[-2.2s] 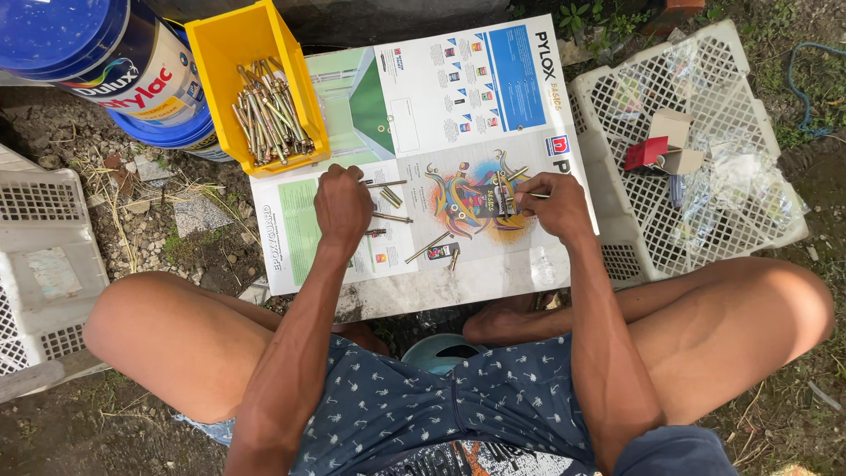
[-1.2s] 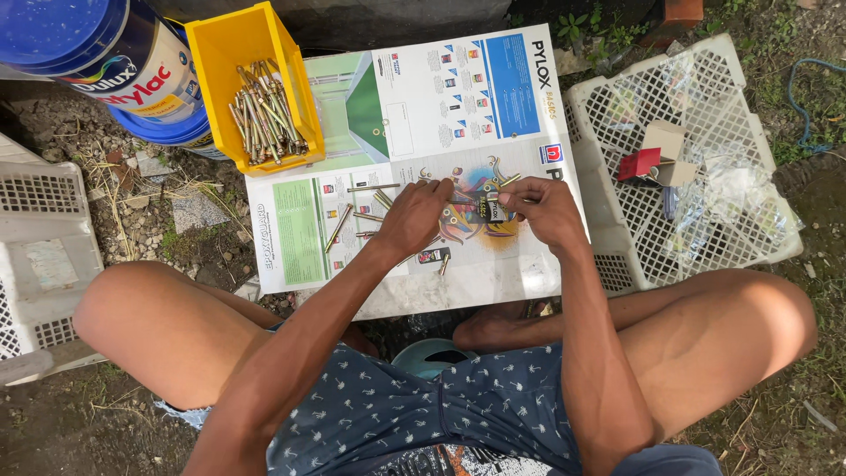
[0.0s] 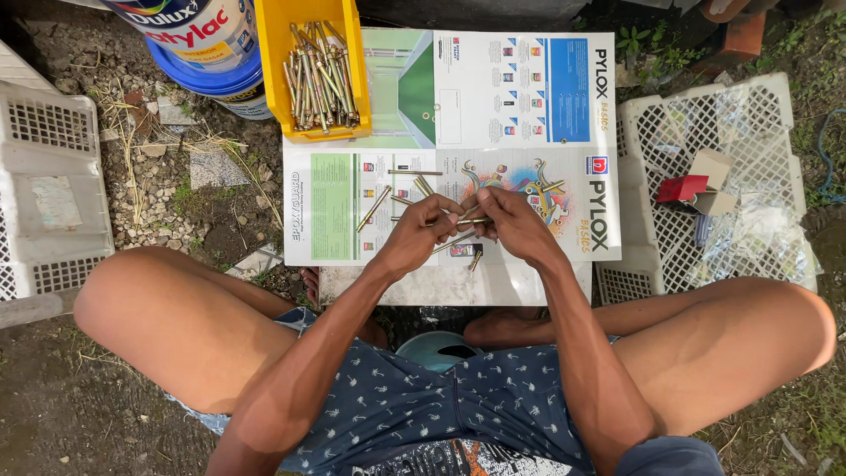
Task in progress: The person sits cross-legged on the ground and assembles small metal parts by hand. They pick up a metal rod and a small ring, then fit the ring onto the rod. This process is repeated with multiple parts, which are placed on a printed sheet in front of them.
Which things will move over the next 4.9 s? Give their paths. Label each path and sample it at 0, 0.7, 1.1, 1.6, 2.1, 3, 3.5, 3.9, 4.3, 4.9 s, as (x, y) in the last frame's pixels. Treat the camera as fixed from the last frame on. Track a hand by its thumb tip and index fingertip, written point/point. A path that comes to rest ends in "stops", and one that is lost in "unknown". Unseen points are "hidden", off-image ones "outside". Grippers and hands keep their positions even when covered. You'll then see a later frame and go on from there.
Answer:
brass-coloured anchor bolt rod: (460, 221) (468, 219) (461, 223) (463, 213) (471, 209) (471, 222) (476, 223) (480, 219) (474, 214) (479, 220)
left hand: (455, 217)/(461, 214) (459, 216)/(461, 220) (471, 221)/(473, 221) (462, 207)/(460, 222) (467, 197)/(470, 225) (477, 216)/(465, 241) (479, 211)/(475, 237) (479, 208)/(473, 234) (475, 198)/(489, 214) (482, 209)/(485, 227)
right hand: (480, 187)/(462, 210) (494, 214)/(488, 197) (481, 225)/(477, 213) (493, 213)/(490, 197) (499, 214)/(496, 198) (486, 220)/(486, 216) (495, 214)/(491, 211) (502, 214)/(499, 205) (516, 204)/(511, 193) (505, 205)/(498, 199)

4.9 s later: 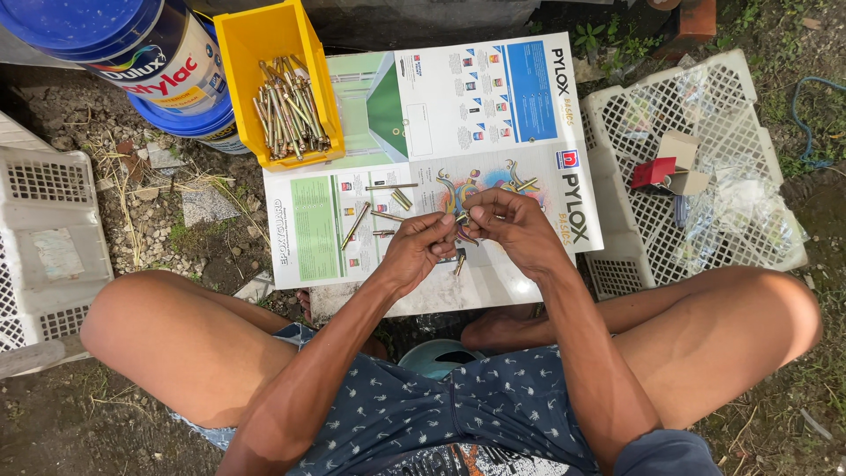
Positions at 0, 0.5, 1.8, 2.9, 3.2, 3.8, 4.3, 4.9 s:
brass-coloured anchor bolt rod: (449, 226) (453, 230) (441, 250) hidden hidden (393, 217) (424, 220) (425, 227)
left hand: (451, 215)/(455, 232) (453, 221)/(459, 236) (439, 249)/(424, 275) (375, 223)/(380, 210) (369, 220)/(377, 217) (392, 219)/(394, 206) (417, 224)/(424, 216) (419, 221)/(426, 230)
right hand: (472, 209)/(465, 204) (476, 211)/(465, 209) (455, 246)/(449, 259) (428, 223)/(429, 213) (413, 227)/(415, 220) (458, 218)/(458, 209) (449, 223)/(446, 217) (470, 213)/(448, 200)

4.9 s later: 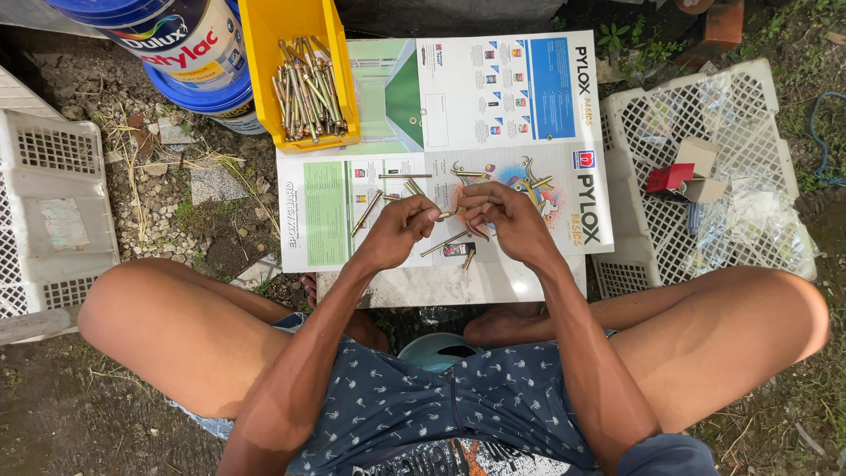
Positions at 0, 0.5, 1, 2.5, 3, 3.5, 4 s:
left hand: (433, 210)/(440, 221) (438, 211)/(445, 220) (444, 203)/(453, 206) (449, 205)/(449, 204) (456, 211)/(455, 217) stops
right hand: (486, 206)/(465, 192) (466, 215)/(458, 207) (455, 208)/(443, 199) (534, 179)/(527, 168) (473, 219)/(471, 207) stops

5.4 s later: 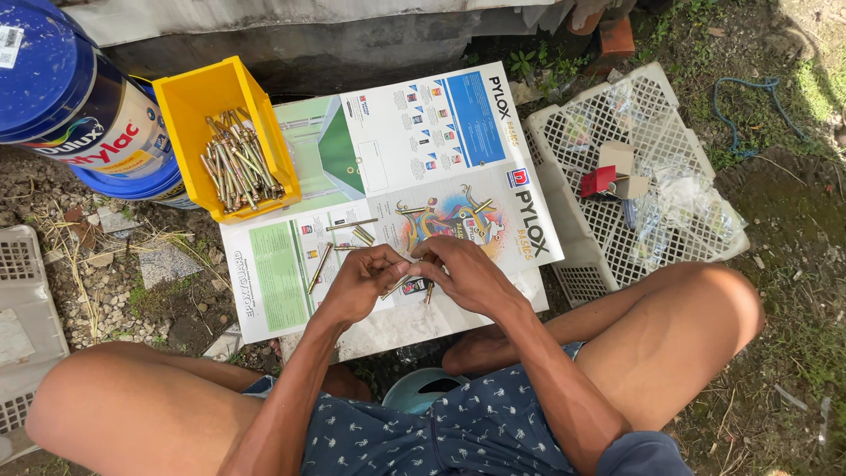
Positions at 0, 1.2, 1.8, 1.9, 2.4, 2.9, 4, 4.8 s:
brass-coloured anchor bolt rod: (400, 266) (364, 300) (364, 302) (362, 298) (363, 289) (348, 303) (344, 289) (218, 195)
short metal sleeve: hidden hidden (378, 300) (376, 296) (373, 284) (356, 302) (351, 284) (216, 190)
left hand: (409, 265)/(411, 272) (368, 298)/(363, 307) (364, 299)/(367, 310) (362, 295)/(368, 304) (356, 294)/(361, 292) (340, 305)/(345, 308) (334, 305)/(334, 304) (226, 201)/(210, 199)
right hand: (412, 266)/(416, 264) (375, 298)/(389, 310) (370, 302)/(384, 305) (372, 294)/(388, 306) (376, 282)/(382, 287) (361, 296)/(374, 311) (361, 277)/(374, 286) (394, 267)/(399, 265)

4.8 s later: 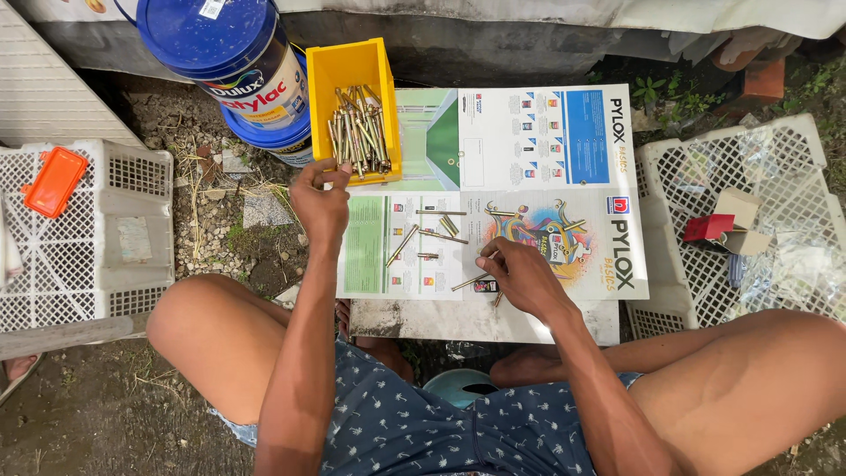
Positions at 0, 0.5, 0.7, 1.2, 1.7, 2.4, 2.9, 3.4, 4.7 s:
brass-coloured sleeved anchor bolt: (400, 245) (406, 243) (404, 241) (465, 258) (471, 255) (478, 238) (468, 238) (471, 246) (416, 237)
left hand: (346, 166)/(332, 161) (403, 258)/(397, 246) (401, 251)/(398, 246) (464, 267)/(466, 256) (476, 257)/(484, 264) (461, 239)/(468, 241) (449, 234)/(454, 245) (452, 240)/(456, 251) (412, 238)/(407, 236)
right hand: (482, 261)/(485, 260) (496, 257)/(498, 255) (492, 260)/(494, 258) (483, 245)/(481, 243) (489, 239)/(485, 246) (505, 229)/(503, 238) (518, 247)/(515, 238) (536, 260)/(536, 245) (530, 233)/(516, 235)

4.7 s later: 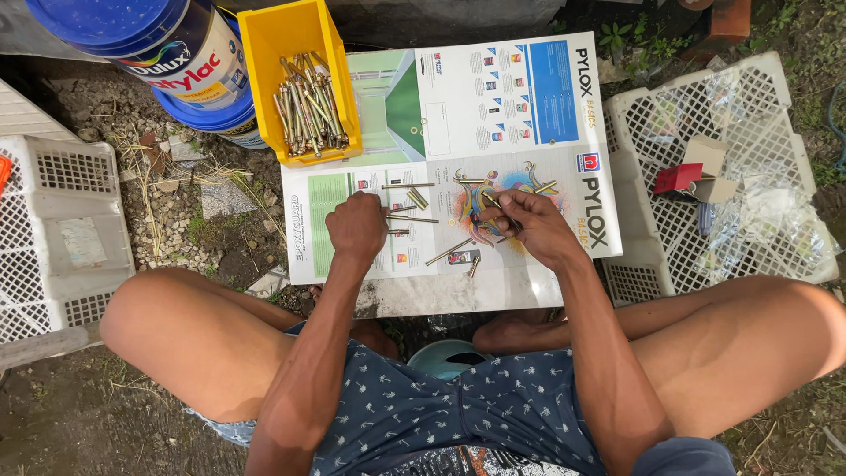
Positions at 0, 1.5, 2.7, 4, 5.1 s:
thin threaded metal rod: (448, 251) (454, 249) (469, 232) (460, 227) (448, 217)
left hand: (380, 213)/(375, 211) (442, 244)/(441, 239) (452, 241)/(459, 240) (454, 226)/(465, 225) (448, 212)/(456, 216)
right hand: (500, 198)/(486, 201) (555, 212)/(548, 216) (481, 228)/(476, 213) (516, 187)/(502, 182) (500, 202)/(496, 196)

